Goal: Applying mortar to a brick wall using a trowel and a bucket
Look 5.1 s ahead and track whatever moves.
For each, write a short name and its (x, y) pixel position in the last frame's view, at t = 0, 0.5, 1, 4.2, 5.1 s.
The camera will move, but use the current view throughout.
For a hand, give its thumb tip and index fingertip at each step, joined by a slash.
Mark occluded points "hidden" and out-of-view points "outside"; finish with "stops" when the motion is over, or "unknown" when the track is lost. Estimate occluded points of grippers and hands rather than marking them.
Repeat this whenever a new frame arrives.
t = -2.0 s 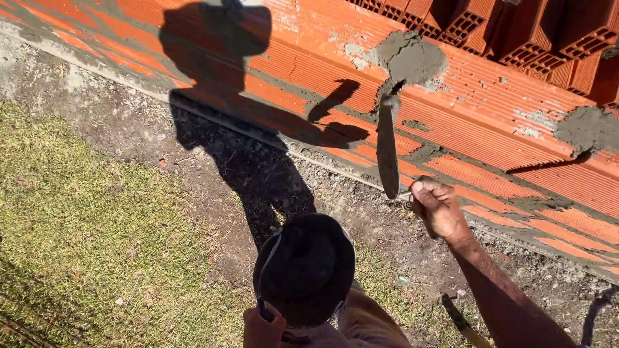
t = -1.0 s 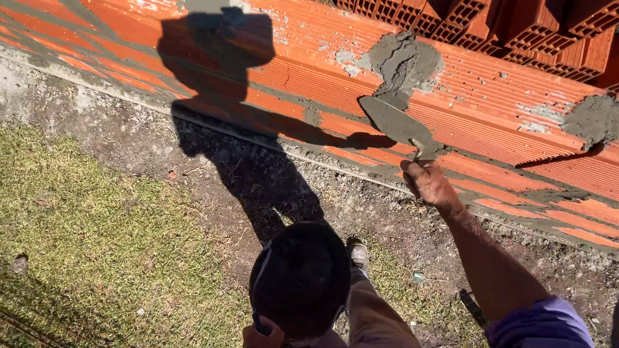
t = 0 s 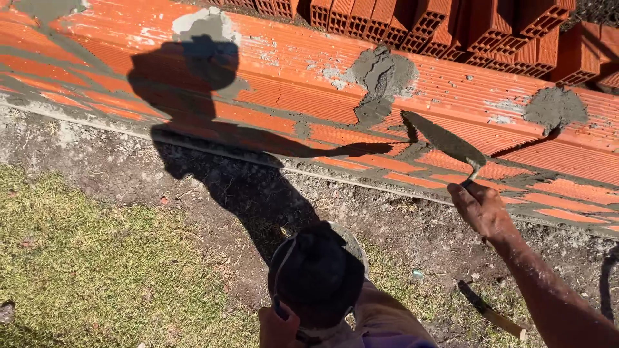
metal masonry trowel: (453, 147) (359, 124) (516, 137) (396, 282) (417, 308)
black mortar bucket: (317, 275) (296, 268) (278, 274) (372, 309) (370, 318)
left hand: (283, 305)/(284, 315) (259, 289)/(259, 297) (245, 299)/(249, 313) outside outside
right hand: (449, 188)/(452, 208) (406, 148)/(406, 163) (546, 175)/(566, 188) (415, 288)/(422, 290) (454, 307)/(468, 302)

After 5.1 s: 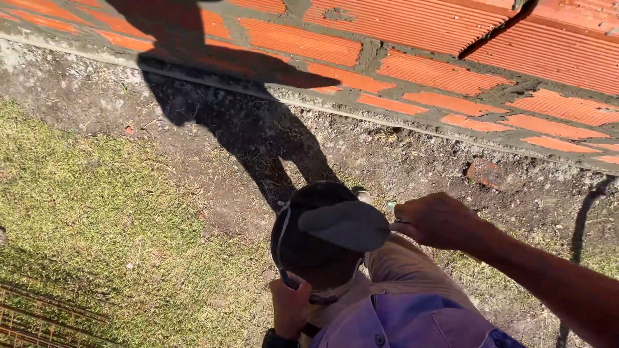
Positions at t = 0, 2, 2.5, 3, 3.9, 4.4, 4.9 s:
metal masonry trowel: (356, 227) (433, 217) (451, 139) (494, 97) (530, 46) (572, 76) (507, 72)
black mortar bucket: (317, 238) hidden hidden (371, 232) (376, 218) (381, 217) (380, 225)
right hand: (393, 226)/(410, 222) (489, 199)/(486, 208) (494, 142)/(500, 141) (520, 142)/(521, 155) (577, 115)/(541, 100) (562, 125)/(563, 139) (514, 112)/(519, 134)

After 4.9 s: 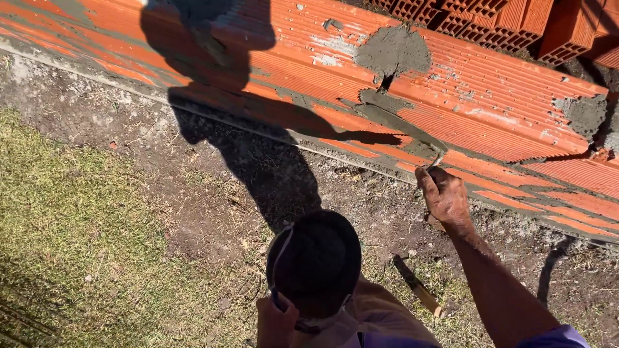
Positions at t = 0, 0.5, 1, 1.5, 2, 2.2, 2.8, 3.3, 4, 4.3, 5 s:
metal masonry trowel: (414, 134) (408, 110) (370, 255) (360, 230) (378, 243) (377, 230) (424, 152) (359, 149) (446, 136) (373, 235) (374, 108)
black mortar bucket: (313, 265) (318, 258) (323, 255) (331, 252) (329, 247) (329, 250) (327, 255) (326, 260) (328, 257) (340, 255) (316, 264)
left hand: (285, 296)/(283, 309) (289, 292)/(291, 306) (301, 303)/(298, 304) (312, 308)/(308, 306) (305, 284)/(302, 287) (302, 285)/(301, 293) (302, 286)/(299, 289) (299, 293)/(297, 297) (305, 288)/(302, 291) (315, 285)/(311, 284) (291, 292)/(286, 295)
right hand: (418, 170)/(426, 191) (410, 159)/(409, 180) (406, 258)/(415, 258) (387, 236)/(397, 235) (421, 258)/(432, 258) (430, 244)/(424, 245) (455, 190)/(460, 214) (388, 162)/(409, 167) (483, 178)/(498, 194) (401, 261)/(404, 275) (427, 136)/(445, 149)

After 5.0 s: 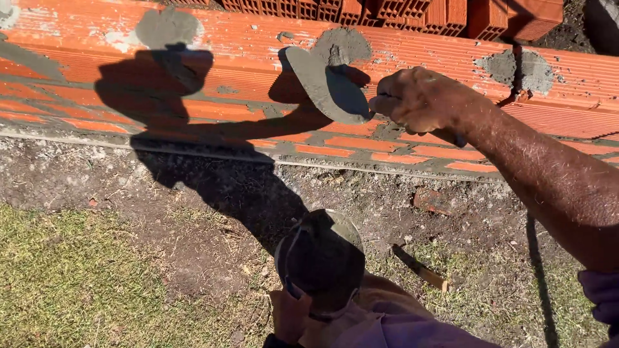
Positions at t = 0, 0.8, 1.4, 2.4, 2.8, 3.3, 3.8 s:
metal masonry trowel: (336, 94) (355, 90) (422, 221) (419, 271) (407, 285) (424, 262) (451, 247)
black mortar bucket: (320, 261) (318, 260) (366, 255) (382, 281) (378, 280) (409, 281) (424, 259)
left hand: (302, 292)/(298, 298) (293, 282)/(293, 292) (346, 291)/(345, 297) (363, 313)/(355, 316) (365, 319)/(363, 327) (404, 332)/(405, 336) (411, 317)/(408, 316)
right hand: (384, 106)/(400, 113) (409, 113)/(411, 109) (476, 240)/(456, 244) (461, 286)/(462, 285) (435, 291)/(437, 290) (445, 268)/(460, 273) (478, 251)/(479, 244)

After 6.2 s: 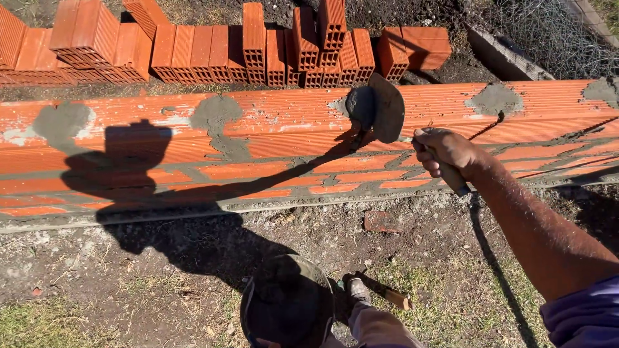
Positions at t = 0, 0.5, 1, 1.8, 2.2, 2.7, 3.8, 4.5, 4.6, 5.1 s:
metal masonry trowel: (388, 114) (386, 112) (402, 127) (433, 172) (378, 158) (428, 151) (417, 106) (406, 123) (412, 123) (396, 125)
black mortar bucket: hidden hidden (300, 309) (313, 309) (313, 321) (316, 313) (323, 305) stops
right hand: (415, 135)/(414, 149) (413, 132)/(414, 145) (441, 136)/(460, 133) (472, 210)/(473, 230) (398, 177)/(405, 192) (455, 184)/(456, 191) (447, 131)/(465, 136) (446, 124)/(464, 127) (456, 125)/(471, 127) (431, 127)/(452, 131)

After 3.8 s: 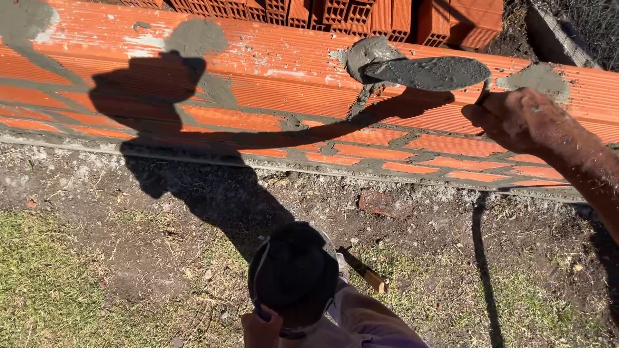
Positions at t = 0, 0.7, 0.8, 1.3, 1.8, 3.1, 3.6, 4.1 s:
metal masonry trowel: (440, 74) (423, 96) (430, 98) (408, 94) (480, 97) (375, 141) (384, 138) (324, 234)
black mortar bucket: (294, 275) (295, 275) (294, 275) (294, 273) (291, 272) (294, 272) (296, 266) (299, 251)
left hand: (268, 307)/(271, 321) (271, 307)/(273, 317) (269, 307)/(269, 318) (271, 305)/(273, 319) (268, 305)/(270, 315) (268, 306)/(269, 317) (274, 298)/(273, 312) (272, 282)/(272, 301)
right hand: (468, 111)/(488, 122) (470, 105)/(491, 112) (482, 108)/(500, 114) (450, 103)/(475, 113) (529, 125)/(557, 141) (400, 166)/(415, 173) (420, 147)/(436, 145) (350, 250)/(362, 264)

